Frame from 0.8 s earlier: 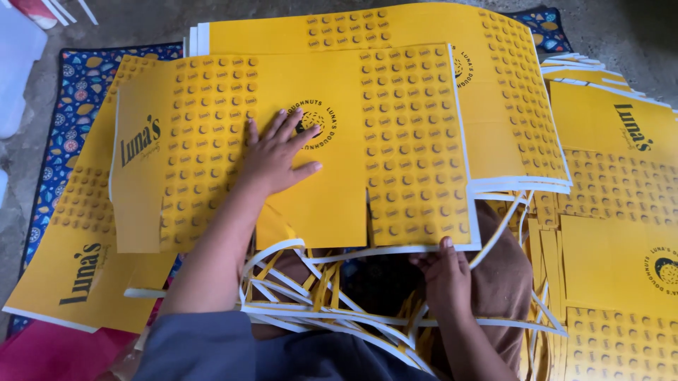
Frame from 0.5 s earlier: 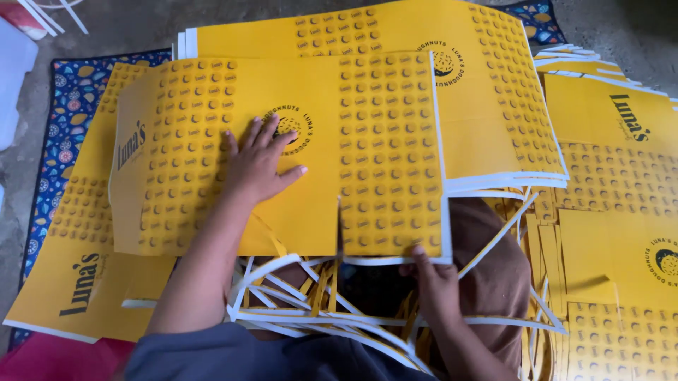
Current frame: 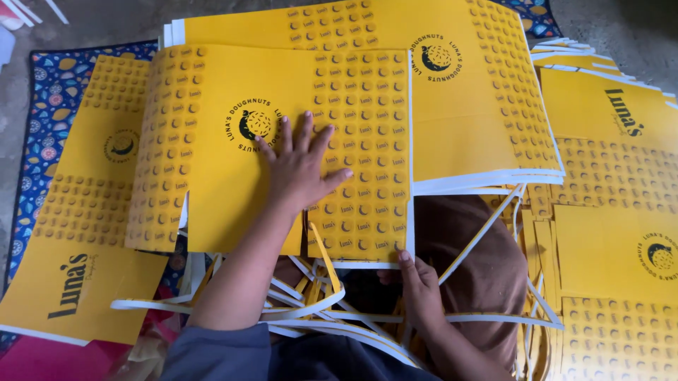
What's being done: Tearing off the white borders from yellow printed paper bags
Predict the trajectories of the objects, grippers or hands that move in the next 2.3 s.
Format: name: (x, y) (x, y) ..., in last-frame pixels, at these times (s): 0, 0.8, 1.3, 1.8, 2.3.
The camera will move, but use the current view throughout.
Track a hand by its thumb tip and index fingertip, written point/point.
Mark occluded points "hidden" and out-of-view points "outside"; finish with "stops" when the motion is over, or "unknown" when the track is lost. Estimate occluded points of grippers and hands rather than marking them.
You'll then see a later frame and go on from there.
white paper border strip: (409, 264) (398, 271) (403, 275) (384, 278) (384, 279)
right hand: (404, 254)/(385, 265) (401, 246)/(393, 262) (401, 253)/(390, 275) (401, 240)/(385, 241) (394, 243)/(391, 258)

